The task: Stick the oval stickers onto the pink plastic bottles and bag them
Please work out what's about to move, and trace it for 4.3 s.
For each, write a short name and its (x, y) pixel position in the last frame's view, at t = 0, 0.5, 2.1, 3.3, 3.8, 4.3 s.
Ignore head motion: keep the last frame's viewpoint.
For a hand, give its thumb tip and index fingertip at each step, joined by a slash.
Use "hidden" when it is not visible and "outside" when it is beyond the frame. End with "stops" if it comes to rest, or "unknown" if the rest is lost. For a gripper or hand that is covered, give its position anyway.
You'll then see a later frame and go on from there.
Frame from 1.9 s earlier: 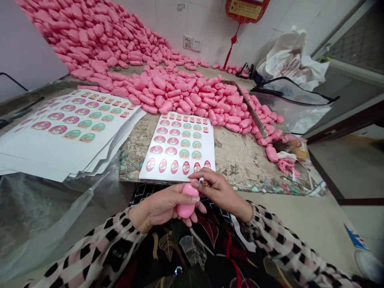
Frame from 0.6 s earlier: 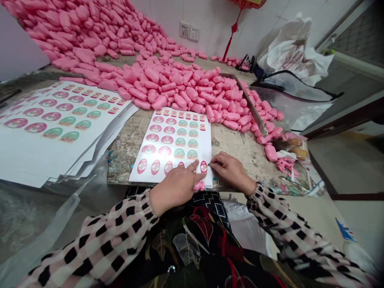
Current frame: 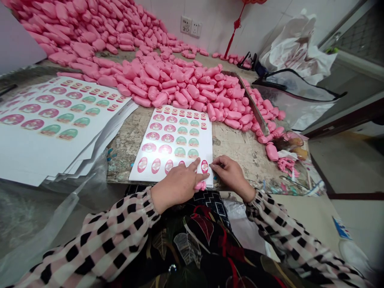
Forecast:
pink plastic bottle: (200, 186) (201, 185) (176, 178) hidden hidden hidden
pink oval sticker: (205, 166) (205, 167) (176, 179) hidden hidden hidden
left hand: (197, 187)/(208, 175) (196, 188)/(209, 178) (167, 155)/(187, 164) unknown
right hand: (213, 165)/(212, 166) (209, 164)/(213, 167) (185, 176)/(188, 177) (220, 124)/(220, 124) (212, 121)/(217, 116) (227, 143)/(229, 139)

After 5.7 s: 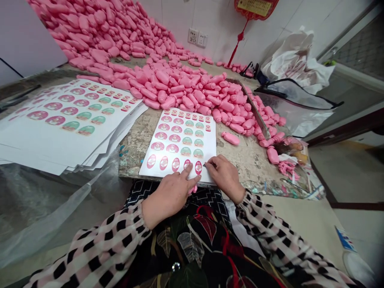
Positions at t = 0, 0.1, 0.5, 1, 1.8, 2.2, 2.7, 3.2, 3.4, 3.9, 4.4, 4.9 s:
pink plastic bottle: (194, 190) (194, 189) (194, 190) (195, 190) (197, 190) (197, 190) (174, 176) (175, 176) (175, 176) (174, 178) (182, 180) outside
pink oval sticker: (198, 168) (198, 168) (198, 168) (198, 168) (199, 168) (202, 162) (185, 170) (178, 177) (178, 177) (176, 179) (182, 178) hidden
left hand: (189, 189)/(200, 177) (189, 189)/(200, 177) (189, 189)/(200, 177) (189, 190)/(200, 178) (191, 189)/(203, 175) (190, 189)/(203, 176) (172, 155)/(183, 160) (168, 155)/(184, 160) (169, 156)/(184, 160) (168, 156)/(185, 160) (195, 179)/(194, 167) (29, 202)/(11, 183)
right hand: (208, 164)/(208, 166) (208, 164)/(208, 166) (208, 164)/(208, 166) (208, 164)/(208, 166) (203, 166)/(207, 170) (205, 161)/(209, 165) (193, 169)/(197, 171) (183, 176)/(188, 178) (183, 176)/(187, 178) (184, 179)/(190, 177) (187, 174)/(187, 177) (234, 139)/(234, 139)

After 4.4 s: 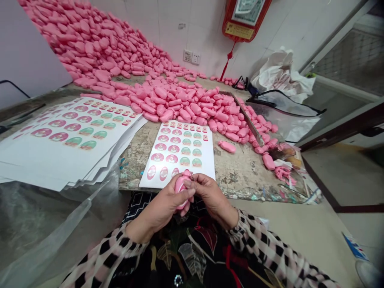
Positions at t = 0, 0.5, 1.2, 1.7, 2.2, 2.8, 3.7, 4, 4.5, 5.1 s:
pink plastic bottle: (182, 190) outside hidden hidden hidden hidden hidden hidden hidden hidden
pink plastic bottle: (227, 146) (224, 147) (175, 193) (178, 193) (183, 199) stops
small thin picking tool: hidden hidden (191, 200) (196, 173) stops
left hand: (194, 189)/(193, 177) (29, 222)/(11, 203) (182, 186)/(184, 182) (182, 199)/(184, 191) (180, 202)/(189, 187) stops
right hand: (186, 184)/(186, 188) (229, 148)/(229, 147) (181, 200)/(181, 192) (197, 173)/(195, 173) (196, 174)/(194, 174) stops

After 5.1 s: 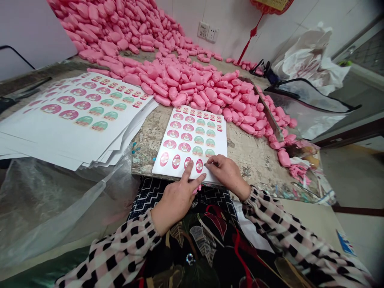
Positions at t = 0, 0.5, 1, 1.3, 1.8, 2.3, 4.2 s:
pink plastic bottle: (199, 188) (199, 188) (191, 190) (175, 179) (181, 179) (183, 180) hidden
pink oval sticker: (199, 166) (199, 165) (200, 159) (190, 169) (183, 179) (184, 182) hidden
left hand: (195, 189)/(205, 175) (197, 190)/(207, 171) (195, 193)/(201, 173) (172, 159)/(186, 163) (178, 159)/(192, 164) (179, 160)/(192, 164) unknown
right hand: (208, 165)/(207, 165) (204, 163)/(207, 166) (206, 157)/(208, 161) (199, 165)/(203, 169) (190, 177)/(193, 178) (190, 176)/(195, 172) (248, 147)/(249, 143)

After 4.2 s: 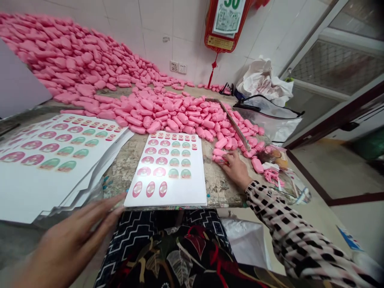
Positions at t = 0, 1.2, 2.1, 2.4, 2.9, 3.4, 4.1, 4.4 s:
pink plastic bottle: (220, 159) (132, 221) (164, 218) (164, 216) (165, 217) (166, 217) (137, 213) (144, 212)
pink oval sticker: (163, 189) (163, 189) (163, 189) (163, 189) (163, 191) (163, 186) (145, 210) (146, 212)
right hand: (222, 162)/(222, 157) (175, 189)/(173, 188) (171, 189)/(173, 189) (172, 190)/(172, 191) (167, 187)/(172, 190) (165, 185)/(171, 187) (152, 206)/(161, 205) (150, 210)/(159, 209)

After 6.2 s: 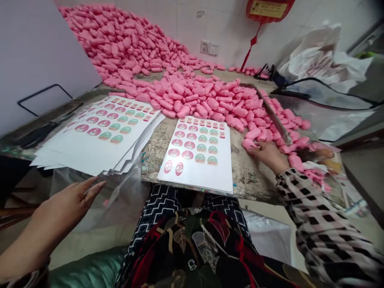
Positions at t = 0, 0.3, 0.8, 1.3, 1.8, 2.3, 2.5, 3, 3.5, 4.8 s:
pink plastic bottle: hidden (227, 161) (189, 190) (175, 182) (176, 192) (177, 192) (178, 191) (178, 191) (178, 192) (154, 182)
small thin picking tool: hidden hidden hidden (193, 165) (186, 165) (185, 167) hidden hidden hidden hidden
left hand: (107, 184)/(106, 182) (176, 181)/(180, 168) (201, 199)/(201, 190) (186, 184)/(185, 178) (176, 193)/(183, 178) (175, 193)/(184, 178) (177, 192)/(185, 177) (176, 193)/(184, 176) (176, 193)/(184, 176) (172, 181)/(166, 172)

